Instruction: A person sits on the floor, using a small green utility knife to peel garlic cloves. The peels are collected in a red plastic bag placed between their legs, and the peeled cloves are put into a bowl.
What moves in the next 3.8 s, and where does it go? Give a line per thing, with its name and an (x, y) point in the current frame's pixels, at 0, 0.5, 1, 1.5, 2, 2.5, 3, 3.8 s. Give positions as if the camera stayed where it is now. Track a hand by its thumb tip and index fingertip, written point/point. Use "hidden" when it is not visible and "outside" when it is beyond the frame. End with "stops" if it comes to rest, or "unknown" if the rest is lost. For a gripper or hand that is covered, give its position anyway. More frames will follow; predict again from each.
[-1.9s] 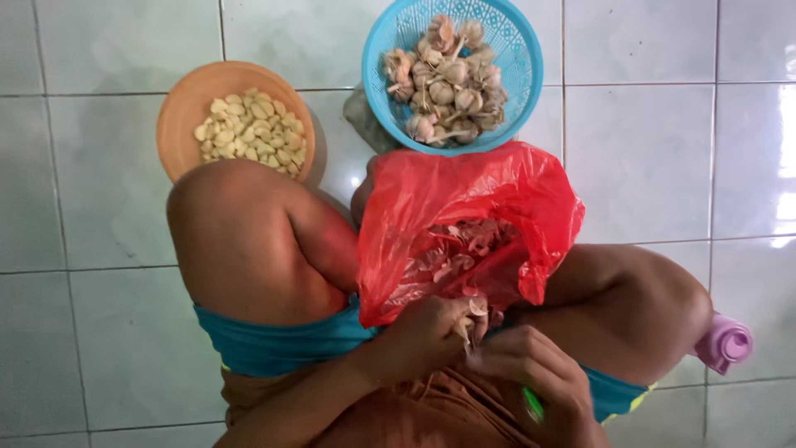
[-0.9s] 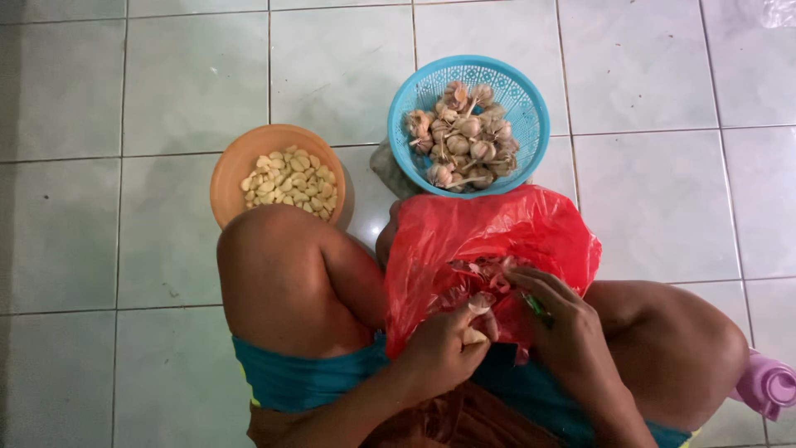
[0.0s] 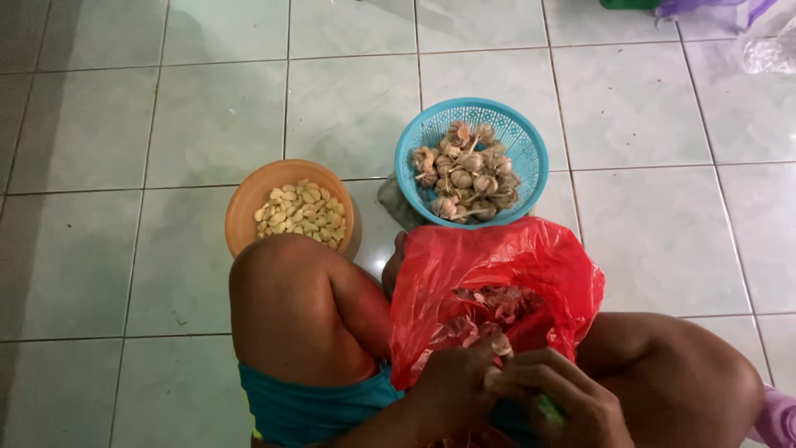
green utility knife: (547, 408) (547, 389) (566, 378) (555, 418) outside (516, 422) (520, 441) (557, 419)
garlic clove: (495, 371) (498, 386) (491, 365) (495, 380) (491, 385) (495, 389) (501, 391) (508, 397)
left hand: (511, 387)/(508, 370) (496, 372)/(504, 358) (511, 366)/(516, 329) (504, 394)/(533, 335) (501, 381)/(526, 327) (515, 386)/(522, 317) (506, 371)/(525, 314) (520, 376)/(537, 320)
right hand: (503, 399)/(491, 392) (529, 349)/(513, 335) (529, 365)/(516, 351) (514, 399)/(502, 383) outside/(516, 416) (521, 437)/(506, 392) (534, 434)/(513, 401) (513, 410)/(514, 405)

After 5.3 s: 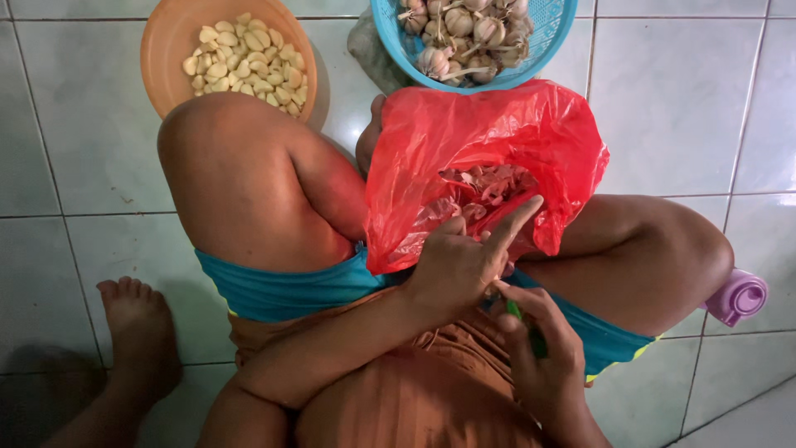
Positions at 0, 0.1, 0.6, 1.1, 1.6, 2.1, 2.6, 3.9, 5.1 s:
green utility knife: (525, 324) (517, 313) (520, 325) (516, 322) (546, 302) (561, 293) (558, 292) (555, 288) (553, 208)
garlic clove: (494, 289) (491, 289) (493, 293) (491, 290) (502, 288) (500, 288) (510, 261) (522, 250) (482, 248)
left hand: (505, 243)/(534, 211) (502, 242)/(532, 211) (502, 244)/(531, 211) (503, 255)/(533, 209) (509, 251)/(540, 212) (517, 269)/(535, 208) (519, 254)/(526, 193) (489, 225)/(541, 188) (499, 234)/(522, 177)
right hand: (506, 323)/(499, 293) (514, 323)/(501, 290) (500, 322)/(502, 290) (526, 317)/(500, 294) (515, 287)/(517, 288) (524, 288)/(510, 291) (518, 269)/(521, 264) (535, 272)/(522, 267) (522, 205)/(525, 196)

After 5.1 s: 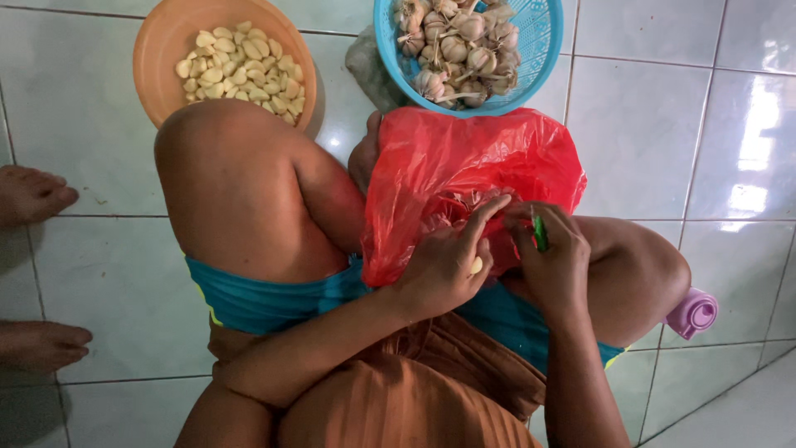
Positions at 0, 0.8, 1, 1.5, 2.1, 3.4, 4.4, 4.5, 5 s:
green utility knife: (539, 230) (514, 273) (542, 235) (618, 360) (581, 272) hidden (516, 284) (512, 285) (521, 274)
garlic clove: (475, 265) (476, 271) (483, 221) hidden hidden hidden hidden hidden hidden
garlic bulb with stem: hidden hidden hidden hidden hidden (517, 232) (481, 258) (479, 261) (485, 255)
left hand: (491, 253)/(515, 201) (491, 271)/(496, 200) (481, 245)/(496, 209) (470, 238)/(494, 219) (473, 235)/(499, 206) (483, 251)/(491, 179) (475, 278)/(484, 255) (475, 279)/(483, 259) (486, 267)/(483, 259)
right hand: (510, 226)/(514, 218) (472, 290)/(475, 269) (475, 246)/(501, 233) (569, 361)/(544, 323) (551, 258)/(548, 224) (522, 254)/(520, 213) (478, 282)/(494, 257) (476, 284)/(492, 260) (495, 265)/(492, 239)

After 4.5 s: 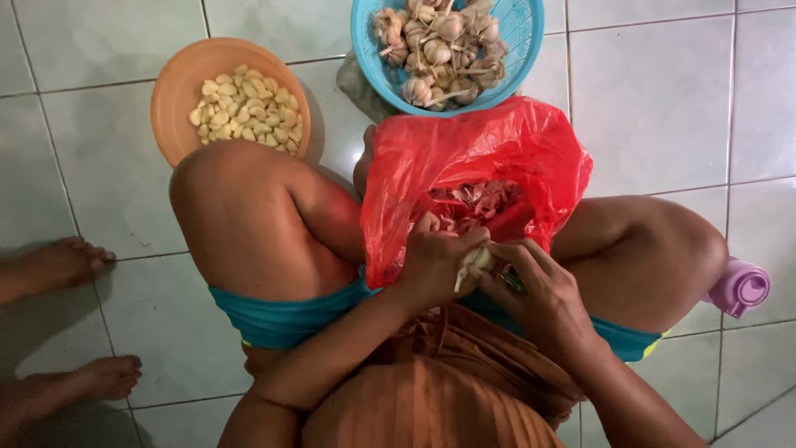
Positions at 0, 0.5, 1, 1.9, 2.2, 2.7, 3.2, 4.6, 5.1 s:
green utility knife: (511, 281) (523, 268) (527, 278) (552, 144) (523, 261) (515, 285) (514, 300) (526, 280) (512, 342)
garlic bulb with stem: (478, 260) (484, 253) (524, 235) hidden hidden hidden hidden hidden hidden
garlic clove: hidden hidden hidden (522, 132) (488, 235) (474, 262) (474, 278) (488, 270) (466, 275)
left hand: (481, 278)/(484, 257) (488, 265)/(484, 257) (495, 260)/(475, 258) (492, 252)/(490, 241) (490, 266)/(493, 234) (484, 283)/(499, 262) (476, 298)/(482, 302) (491, 289)/(499, 283) (476, 288)/(481, 297)
right hand: (474, 284)/(487, 258) (495, 262)/(489, 236) (525, 231)/(514, 227) (492, 149)/(517, 130) (472, 251)/(480, 226) (479, 275)/(486, 258) (482, 303)/(478, 287) (484, 274)/(484, 265) (502, 305)/(488, 284)

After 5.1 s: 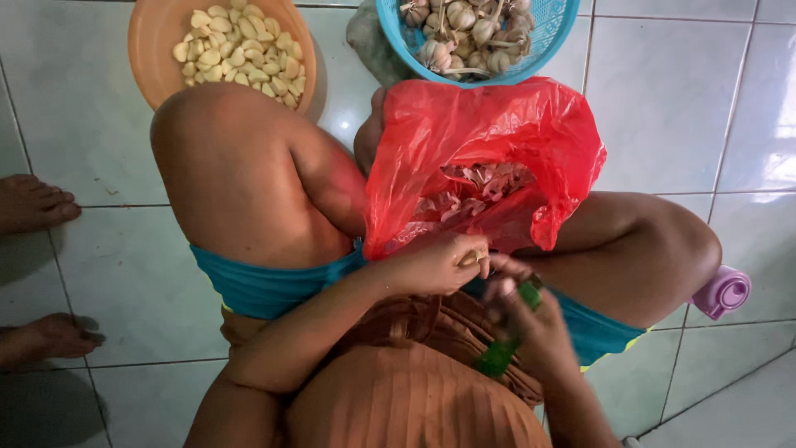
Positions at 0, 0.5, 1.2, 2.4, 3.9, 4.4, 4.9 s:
green utility knife: (511, 329) (487, 290) (496, 283) (511, 295) (512, 315) (539, 293) (533, 284)
garlic clove: (470, 258) (476, 260) (482, 262) (491, 273) (489, 273) (487, 277) (490, 269)
left hand: (479, 272)/(483, 281) (474, 277)/(475, 269) (472, 277)/(477, 270) (494, 295)/(498, 275) (501, 275)/(499, 270) (491, 281)/(497, 273) (493, 271)/(496, 263)
right hand: (506, 291)/(492, 268) (488, 310)/(488, 257) (491, 295)/(492, 260) (527, 304)/(507, 280) (524, 301)/(499, 276) (536, 305)/(526, 259) (507, 266)/(510, 271)

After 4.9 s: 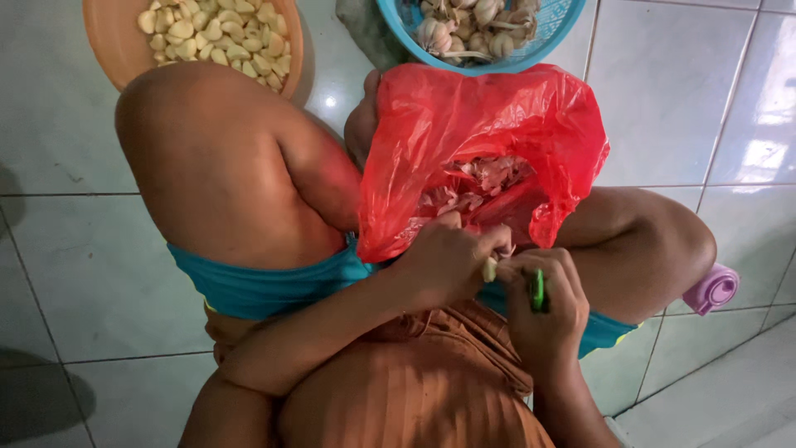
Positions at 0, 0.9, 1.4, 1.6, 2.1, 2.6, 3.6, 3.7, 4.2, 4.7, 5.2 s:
green utility knife: (537, 289) (554, 226) (532, 267) (528, 277) (530, 292) (527, 316) (536, 321) (536, 321) (538, 319) (540, 317) (552, 317)
garlic clove: (490, 269) (485, 250) (485, 249) (490, 251) (490, 272) (491, 279) (491, 289) (492, 292) (490, 278) (496, 284) (506, 276)
left hand: (493, 270)/(497, 263) (498, 260)/(511, 233) (501, 263)/(523, 196) (503, 269)/(538, 218) (506, 289)/(518, 271) (502, 291)/(491, 300) (500, 302)/(494, 300) (498, 300)/(497, 301) (504, 295)/(503, 289) (503, 305)/(501, 293) (510, 291)/(509, 285)
right hand: (511, 269)/(514, 275) (530, 214)/(530, 202) (489, 257)/(496, 245) (486, 261)/(497, 249) (493, 282)/(496, 272) (519, 332)/(509, 284) (520, 335)/(505, 293) (521, 337)/(505, 297) (510, 315)/(503, 293) (499, 323)/(509, 295) (508, 289)/(518, 288)

